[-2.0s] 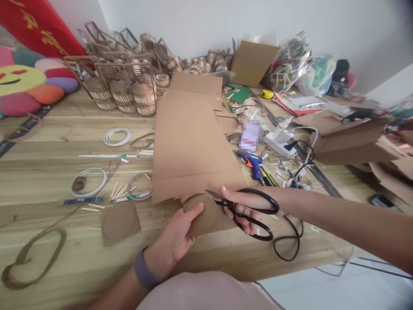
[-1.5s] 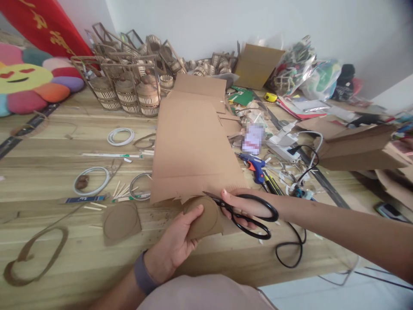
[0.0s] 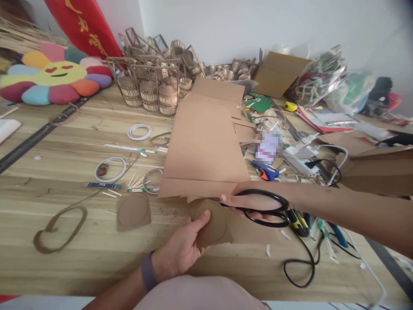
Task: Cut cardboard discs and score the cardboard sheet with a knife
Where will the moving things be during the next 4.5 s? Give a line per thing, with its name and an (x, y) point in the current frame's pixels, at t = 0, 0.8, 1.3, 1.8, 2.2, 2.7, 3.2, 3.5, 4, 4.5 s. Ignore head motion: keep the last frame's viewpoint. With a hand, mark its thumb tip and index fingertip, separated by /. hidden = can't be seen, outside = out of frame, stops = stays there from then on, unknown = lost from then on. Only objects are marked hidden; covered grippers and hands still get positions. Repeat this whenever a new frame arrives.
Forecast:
black scissors: (247, 206) (236, 212) (235, 219) (235, 221) (231, 219) (230, 221) (228, 231) (227, 233) (279, 247) (269, 249)
large cardboard sheet: (205, 148) (205, 148) (205, 148) (205, 148) (205, 148) (205, 148) (205, 148) (205, 148) (205, 148) (199, 164)
cardboard piece with traced circle: (210, 221) (202, 227) (195, 228) (196, 231) (196, 231) (193, 233) (187, 239) (188, 244) (120, 211) hidden
left hand: (209, 211)/(210, 204) (203, 213)/(205, 209) (200, 216)/(205, 212) (202, 221)/(205, 217) (203, 218)/(203, 217) (199, 220)/(202, 223) (195, 227)/(195, 225) (198, 232)/(197, 223) (126, 203)/(111, 190) (156, 186)/(154, 182)
right hand: (213, 196)/(243, 216) (207, 200)/(231, 223) (206, 213)/(230, 227) (206, 216)/(227, 230) (201, 214)/(225, 225) (199, 221)/(225, 230) (203, 238)/(217, 235) (206, 240)/(220, 226) (258, 228)/(265, 224) (264, 248)/(255, 223)

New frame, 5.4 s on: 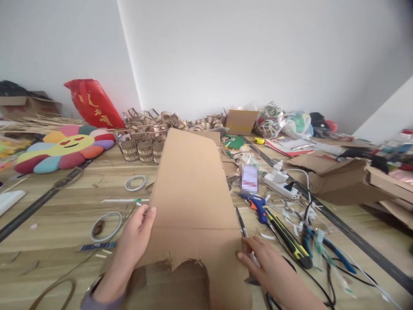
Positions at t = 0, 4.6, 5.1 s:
black scissors: (268, 295) (269, 289) (268, 285)
right hand: (241, 250)/(238, 247) (281, 303)/(257, 266) (276, 295)/(260, 257)

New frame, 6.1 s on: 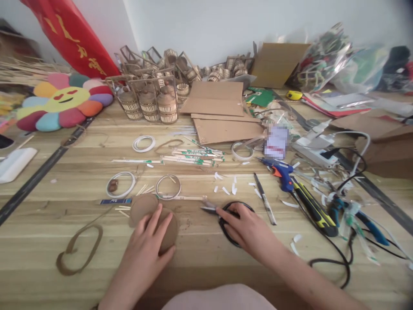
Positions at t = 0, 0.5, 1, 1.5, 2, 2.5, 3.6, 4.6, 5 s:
black scissors: (228, 218) (259, 183) (250, 202) (246, 198) (242, 206) (244, 214) (242, 225) stops
cardboard piece with traced circle: (161, 229) (157, 224) (220, 201) (214, 196) (213, 212) (211, 215) (208, 216) stops
left hand: (166, 241)/(171, 216) (164, 230)/(163, 205) (228, 211)/(213, 178) (216, 193)/(214, 194) (222, 206)/(220, 198) (222, 206)/(217, 202) (213, 202)/(203, 198) stops
right hand: (229, 221)/(217, 209) (254, 187)/(253, 174) (232, 199)/(238, 191) (230, 196)/(234, 187) (224, 209)/(229, 195) (229, 217)/(227, 203) (243, 236)/(220, 220) (239, 232)/(234, 238) (233, 226)/(234, 238)

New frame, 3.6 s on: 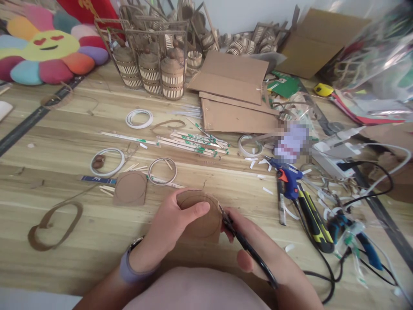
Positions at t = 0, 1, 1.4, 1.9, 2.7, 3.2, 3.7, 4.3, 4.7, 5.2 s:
cardboard piece with traced circle: (200, 215) (199, 218) (198, 218) (198, 217) (198, 218) (196, 217) (200, 222) (200, 224) (202, 225) (203, 230)
left hand: (209, 202)/(198, 193) (208, 203)/(197, 193) (208, 205)/(200, 195) (207, 204)/(201, 194) (208, 205)/(200, 194) (210, 206)/(210, 194) (213, 212)/(217, 206) (213, 212)/(216, 203) (215, 214)/(218, 205) (218, 219)/(223, 211)
right hand: (243, 262)/(213, 222) (236, 250)/(225, 243) (231, 242)/(225, 243) (229, 241)/(225, 247) (225, 239)/(226, 247) (227, 242)/(227, 245) (230, 242)/(228, 247) (226, 240)/(227, 249) (230, 250)/(229, 252) (231, 249)/(235, 252)

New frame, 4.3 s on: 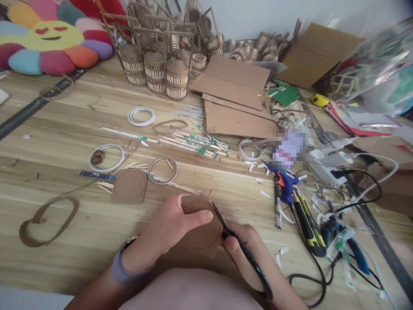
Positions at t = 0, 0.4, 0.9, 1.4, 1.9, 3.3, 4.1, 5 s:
black scissors: (234, 239) (236, 242) (240, 244) (242, 248) (244, 247) (243, 233) (230, 231) (232, 233)
cardboard piece with traced circle: (201, 224) (202, 225) (203, 230) (204, 234) (203, 235) (212, 202) (201, 204) (202, 205)
left hand: (214, 213)/(216, 204) (216, 214)/(219, 206) (219, 219)/(223, 212) (221, 224)/(225, 213) (222, 225)/(227, 217) (211, 198)/(213, 193) (214, 201)/(211, 200) (215, 202)/(212, 201)
right hand: (227, 240)/(226, 250) (231, 250)/(227, 253) (233, 249)/(233, 253) (232, 251)/(237, 258) (237, 256)/(234, 255) (236, 225)/(228, 234) (228, 228)/(215, 232) (229, 222)/(222, 238)

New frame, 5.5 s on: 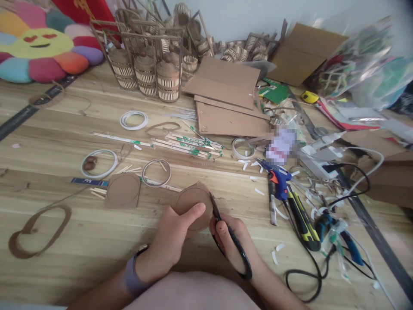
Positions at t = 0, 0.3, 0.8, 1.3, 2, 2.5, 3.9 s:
cardboard piece with traced circle: (194, 207) (194, 206) (195, 208) (197, 210) (197, 212) stops
left hand: (206, 201)/(203, 201) (205, 197)/(205, 192) (206, 201)/(206, 195) (207, 201)/(207, 198) (209, 202)/(210, 198) (210, 203)/(209, 193) (211, 203)/(209, 199)
right hand: (217, 222)/(216, 239) (217, 224)/(216, 237) (225, 231)/(216, 236) (234, 238)/(218, 237) (229, 231)/(220, 242) (227, 228)/(220, 244) (230, 236)/(218, 219)

